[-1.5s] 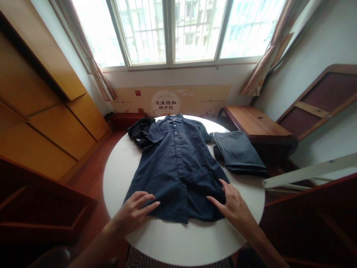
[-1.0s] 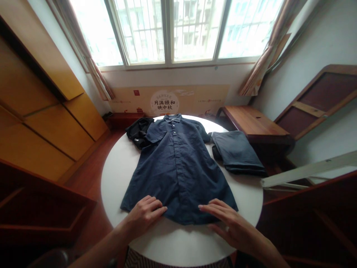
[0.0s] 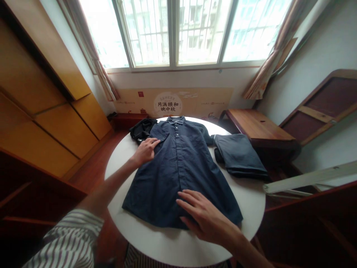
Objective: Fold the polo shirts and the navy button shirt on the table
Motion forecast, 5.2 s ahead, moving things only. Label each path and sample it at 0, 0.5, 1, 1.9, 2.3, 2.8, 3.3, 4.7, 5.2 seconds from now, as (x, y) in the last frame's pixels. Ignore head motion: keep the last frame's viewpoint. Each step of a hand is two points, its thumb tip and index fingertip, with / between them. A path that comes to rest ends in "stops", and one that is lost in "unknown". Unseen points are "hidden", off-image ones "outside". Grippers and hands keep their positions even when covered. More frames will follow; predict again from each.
navy button shirt: (178, 168) (178, 168) (176, 169) (174, 174) (174, 173) stops
left hand: (153, 150)/(160, 143) (143, 124)/(144, 125) (134, 130)/(132, 128) (161, 144)/(161, 141) (160, 144)/(161, 141) (160, 144)/(161, 142) (160, 144)/(162, 142) (161, 169)/(165, 164) (120, 223)/(132, 215)
right hand: (187, 216)/(178, 203) (173, 222)/(169, 219) (170, 237)/(171, 237) (200, 145)/(199, 146) (209, 134)/(209, 134) (223, 122)/(223, 122) (203, 125)/(204, 125) (233, 236)/(224, 207) (238, 216)/(229, 205)

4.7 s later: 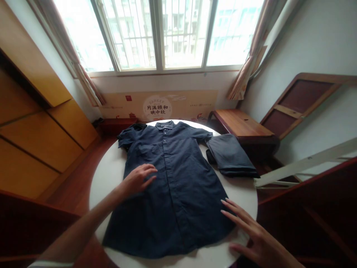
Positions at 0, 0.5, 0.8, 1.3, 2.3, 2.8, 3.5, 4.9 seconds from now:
left hand: (154, 178)/(158, 172) (110, 248)/(123, 235) (103, 236)/(122, 223) (102, 238)/(116, 233) (117, 205)/(122, 211) (144, 132)/(145, 130) (131, 127)/(130, 127) unknown
right hand: (232, 240)/(221, 211) (235, 219)/(225, 210) (237, 214)/(225, 204) (247, 226)/(237, 224) unknown

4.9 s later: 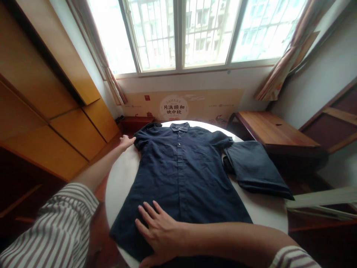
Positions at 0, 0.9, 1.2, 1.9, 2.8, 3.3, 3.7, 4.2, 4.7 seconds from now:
right hand: outside/(135, 219) (126, 255)/(132, 250) (129, 245)/(137, 238) (188, 194)/(185, 175) (226, 138)/(231, 138) (213, 130)/(217, 122) (208, 134)/(212, 134) (209, 131)/(211, 131) (194, 134)/(195, 130)

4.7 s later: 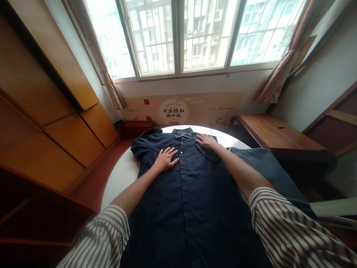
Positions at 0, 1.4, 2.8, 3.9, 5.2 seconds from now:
navy button shirt: (182, 193) (182, 197) (182, 198) (180, 195) (183, 201)
right hand: (196, 140)/(197, 135) (177, 197)/(176, 180) unknown

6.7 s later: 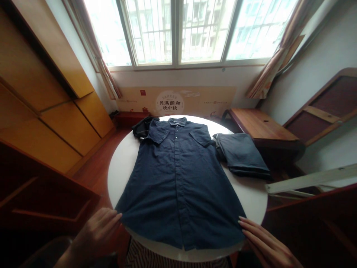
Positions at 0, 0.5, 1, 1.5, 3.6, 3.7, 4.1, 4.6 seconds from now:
left hand: (113, 222)/(122, 218) (108, 219)/(123, 209) (102, 226)/(116, 215) (110, 228)/(122, 215) (111, 213)/(115, 204) (111, 209)/(118, 209) (121, 210)/(118, 221) (144, 208)/(148, 202)
right hand: (251, 244)/(239, 231) (255, 246)/(241, 230) (261, 249)/(244, 234) (242, 246)/(233, 227) unknown

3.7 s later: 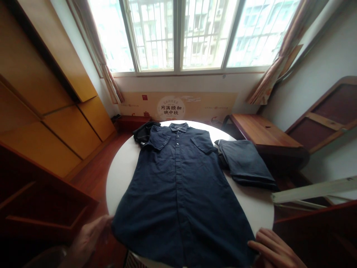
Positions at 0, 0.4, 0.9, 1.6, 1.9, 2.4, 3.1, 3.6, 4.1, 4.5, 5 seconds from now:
navy button shirt: (177, 185) (178, 184) (176, 187) (179, 176) (189, 179) (209, 180) (212, 183) (211, 186) (208, 186) (201, 179) (197, 177)
left hand: (108, 219)/(116, 219) (119, 221)/(114, 233) (143, 220)/(147, 212) (176, 227)/(170, 225) (205, 237)/(200, 230) outside/(259, 254) (201, 253)/(203, 250) (194, 240)/(187, 240) (185, 133)/(184, 130) (179, 130)/(180, 126) (186, 144)/(188, 140)

